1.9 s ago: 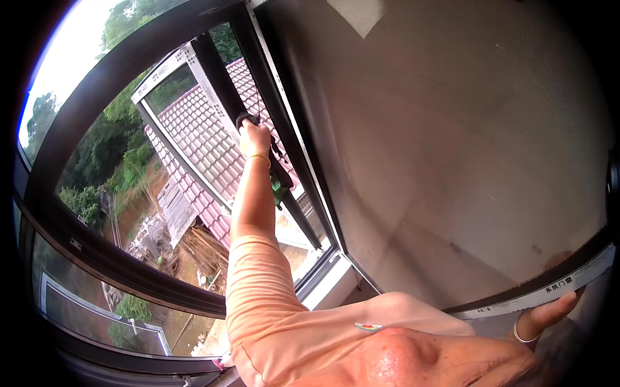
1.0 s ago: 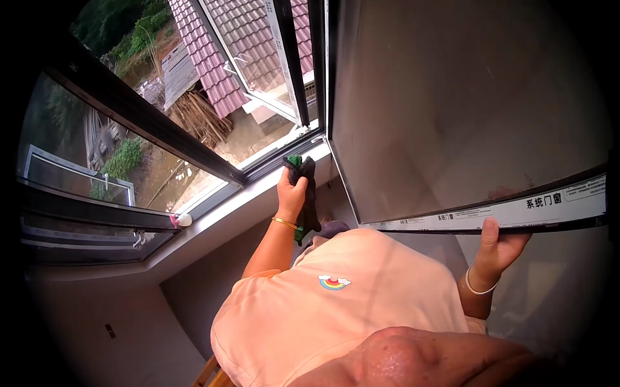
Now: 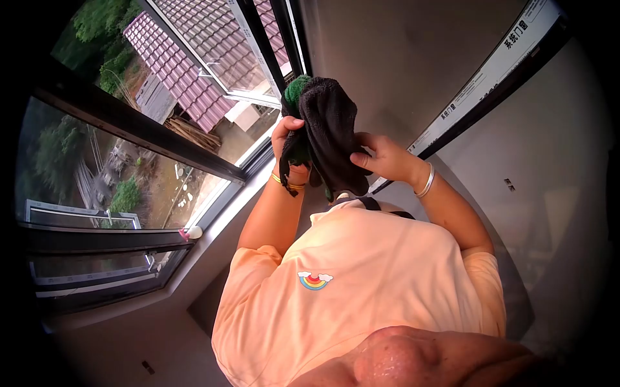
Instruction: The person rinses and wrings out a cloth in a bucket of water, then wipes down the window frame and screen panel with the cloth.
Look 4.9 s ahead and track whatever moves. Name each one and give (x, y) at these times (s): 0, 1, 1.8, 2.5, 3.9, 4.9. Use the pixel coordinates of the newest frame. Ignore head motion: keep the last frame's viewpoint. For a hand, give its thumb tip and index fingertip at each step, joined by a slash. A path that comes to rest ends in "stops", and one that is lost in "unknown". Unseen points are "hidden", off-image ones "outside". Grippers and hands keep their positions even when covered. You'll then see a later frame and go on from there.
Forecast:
dark grey and green cloth: (325, 131) (335, 162) (312, 145) (327, 160) (342, 173) outside
framed mesh screen panel: (387, 53) (387, 53) (387, 53) (387, 53) (387, 53) outside
left hand: (297, 122)/(318, 100) (297, 125)/(305, 121) (246, 126)/(241, 115) (278, 134)/(286, 120) (309, 164)/(313, 173) outside
right hand: (353, 158)/(351, 133) (374, 167)/(375, 156) (392, 149)/(398, 142) (382, 143)/(369, 146) (374, 147)/(381, 145) (488, 79)/(513, 55)

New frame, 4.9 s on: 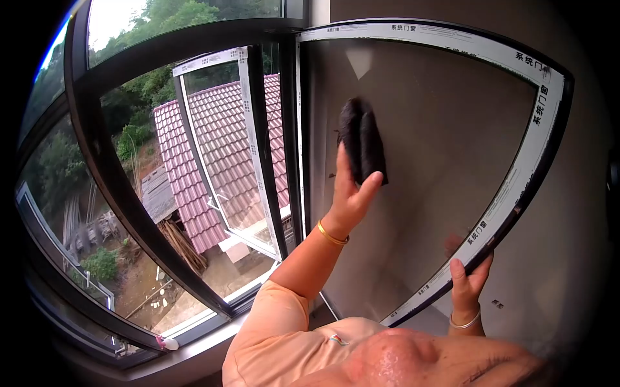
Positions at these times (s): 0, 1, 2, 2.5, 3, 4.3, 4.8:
dark grey and green cloth: (363, 142) (315, 58) (403, 97) (514, 137) (412, 269) (434, 146) (380, 201)
framed mesh screen panel: (412, 160) (411, 148) (426, 177) (421, 190) (423, 198) (422, 186) (416, 176)
left hand: (379, 178)/(359, 139) (318, 58)/(306, 52) (409, 106)/(398, 78) (504, 153)/(514, 109) (411, 286)/(413, 263) (432, 168)/(422, 133) (378, 213)/(372, 194)
right hand: (455, 263)/(478, 232) (448, 274)/(477, 253) (450, 274)/(466, 252) (448, 276)/(465, 253) (453, 277)/(468, 252) (461, 274)/(472, 245) (456, 284)/(471, 253)

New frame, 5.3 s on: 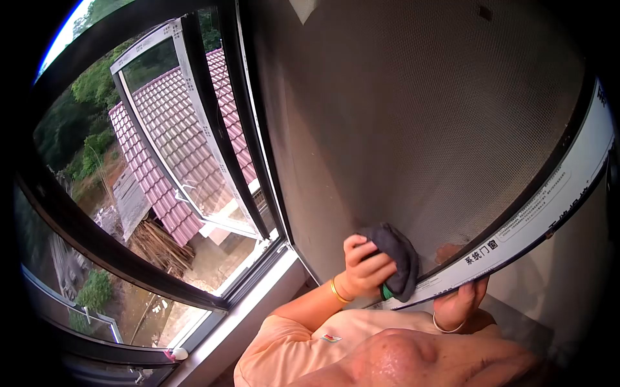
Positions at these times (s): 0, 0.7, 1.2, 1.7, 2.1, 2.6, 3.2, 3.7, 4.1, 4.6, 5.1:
dark grey and green cloth: (395, 259) (267, 60) (321, 74) (266, 104) (281, 180) (278, 88) (295, 188) (303, 156) (320, 256) (346, 219) (333, 252)
framed mesh screen panel: (402, 135) (411, 131) (404, 134) (391, 144) (380, 144) (383, 152) (378, 159) (373, 170) (382, 179) (367, 193) (365, 192)
left hand: (389, 263)/(389, 251) (271, 59)/(258, 50) (329, 85)/(312, 59) (270, 108)/(254, 93) (274, 169)/(272, 170) (282, 87)/(263, 79) (290, 181)/(286, 182) (310, 164)/(292, 149) (312, 241)/(312, 244) (352, 235)/(328, 212) (327, 245)/(320, 247)
right hand: (469, 282)/(472, 243) (429, 290)/(468, 246) (434, 288)/(472, 244) (437, 293)/(474, 275) (420, 309)/(466, 257) (417, 312)/(456, 257) (415, 312)/(448, 260) (417, 304)/(454, 253) (419, 300)/(457, 256) (425, 296)/(462, 249) (426, 293)/(463, 243)

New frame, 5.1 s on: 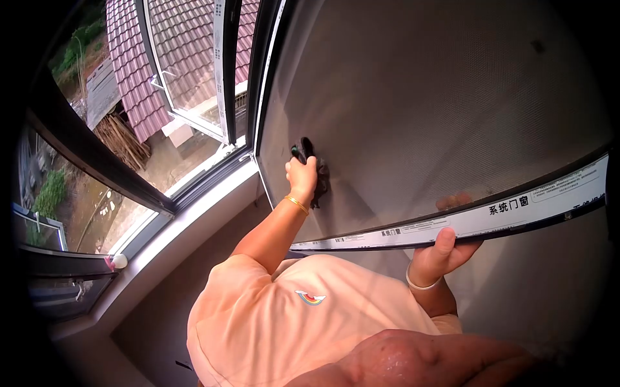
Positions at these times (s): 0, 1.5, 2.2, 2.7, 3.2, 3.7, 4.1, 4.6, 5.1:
dark grey and green cloth: (314, 169) (366, 191) (343, 209) (327, 181) (356, 222) (444, 212) (342, 232) (428, 210) (579, 115)
framed mesh screen panel: (412, 106) (378, 114) (417, 143) (414, 149) (404, 152) (413, 138) (409, 131) (440, 104) (450, 100)
left hand: (311, 159)/(300, 161) (368, 211)/(365, 183) (342, 201)/(341, 195) (330, 179)/(320, 169) (352, 226)/(355, 214) (442, 225)/(460, 178) (343, 238)/(350, 219) (434, 218)/(444, 189) unknown
right hand: (447, 231)/(483, 198) (450, 226)/(479, 199) (461, 216)/(485, 195) (466, 209)/(486, 194) (466, 207)/(487, 191) (465, 210)/(484, 195) (466, 210)/(486, 193) (476, 219)/(481, 203) (474, 223)/(482, 206)

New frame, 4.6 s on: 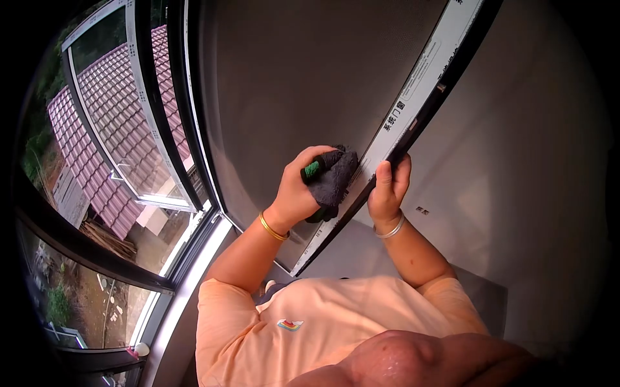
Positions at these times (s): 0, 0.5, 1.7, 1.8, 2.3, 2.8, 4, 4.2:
dark grey and green cloth: (332, 179) (392, 16) (332, 134) (356, 53) (360, 128) (297, 179) (306, 216) (310, 205)
framed mesh screen panel: (295, 97) (298, 89) (311, 86) (313, 88) (309, 91) (303, 97) stops
left hand: (341, 183)/(336, 156) outside (341, 130)/(334, 108) (373, 53)/(360, 26) (381, 123)/(378, 106) (279, 177)/(289, 147) (279, 174)/(314, 169) (290, 160)/(313, 156)
right hand: (382, 165)/(385, 150) (379, 168)/(384, 151) (383, 164)/(390, 148) (380, 167)/(388, 150) (384, 159)/(390, 146) (393, 177)/(417, 159) (337, 178)/(329, 184) (352, 195)/(350, 184)

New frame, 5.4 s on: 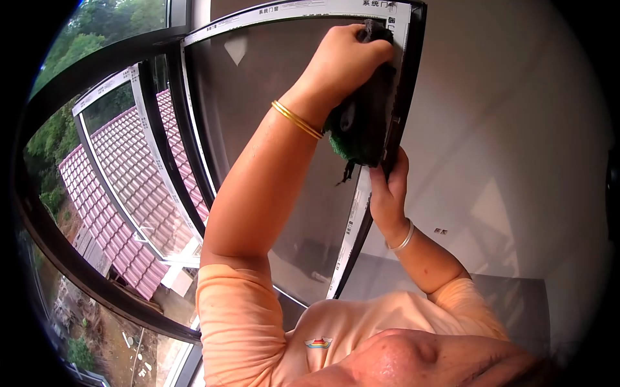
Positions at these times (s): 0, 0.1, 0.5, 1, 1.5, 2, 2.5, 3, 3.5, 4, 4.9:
dark grey and green cloth: (366, 106) (353, 133) (352, 118) (326, 278) (323, 285) (321, 273) (319, 288) (247, 185) (241, 222) (221, 190) (217, 189)
framed mesh screen panel: (295, 145) (296, 147) (291, 142) (300, 178) (300, 197) (307, 200) (290, 204) (286, 185) (289, 179) (298, 189) (267, 196)
left hand: (381, 53)/(377, 55) (376, 86)/(371, 79) (378, 70)/(385, 65) (329, 274)/(329, 265) (325, 274)/(325, 269) (331, 276)/(329, 266) (315, 276)/(315, 275) (253, 187)/(248, 179) (236, 213)/(234, 217) (223, 184)/(218, 185) (222, 187)/(216, 185)
right hand: (377, 164)/(388, 142) (384, 166)/(389, 145) (399, 171)/(385, 148) (405, 167)/(386, 143) (395, 163)/(386, 141) (393, 162)/(388, 141) (373, 172)/(383, 152) (374, 186)/(387, 153) (384, 192)/(399, 162) (396, 186)/(400, 163) (317, 190)/(328, 184)

